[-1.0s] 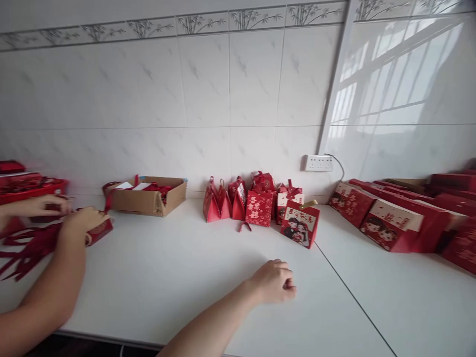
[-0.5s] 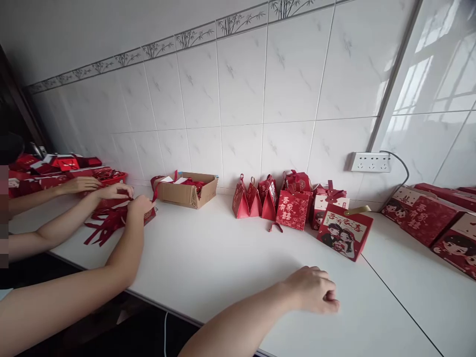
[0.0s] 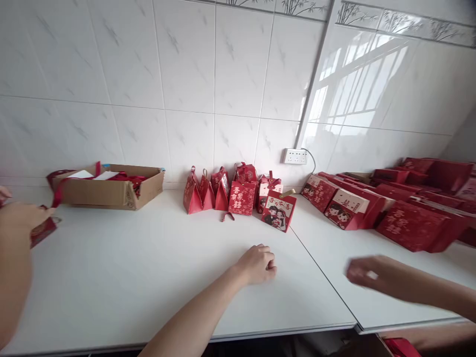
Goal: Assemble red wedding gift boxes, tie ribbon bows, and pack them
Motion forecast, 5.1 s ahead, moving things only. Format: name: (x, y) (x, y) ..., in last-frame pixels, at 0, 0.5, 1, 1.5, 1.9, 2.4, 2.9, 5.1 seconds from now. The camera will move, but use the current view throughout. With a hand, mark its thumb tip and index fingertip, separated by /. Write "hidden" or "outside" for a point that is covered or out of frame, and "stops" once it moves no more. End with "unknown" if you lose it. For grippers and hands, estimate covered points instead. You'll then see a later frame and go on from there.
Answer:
red gift box with cartoon wedding couple and gold ribbon loop: (278, 211) (274, 208) (247, 236) (246, 240) (247, 240) (254, 228) (266, 233) (279, 223)
left hand: (272, 268)/(268, 272) (262, 245)/(263, 239) (247, 215)/(245, 208) (244, 212)/(243, 216) (250, 215)/(250, 219) (247, 213)/(247, 217) (259, 227)/(265, 220) (272, 247)/(271, 229)
right hand: (334, 264)/(344, 264) (276, 208)/(280, 206) (248, 242)/(246, 230) (249, 248)/(245, 232) (250, 247)/(247, 232) (252, 236)/(256, 211) (266, 223)/(262, 217) unknown

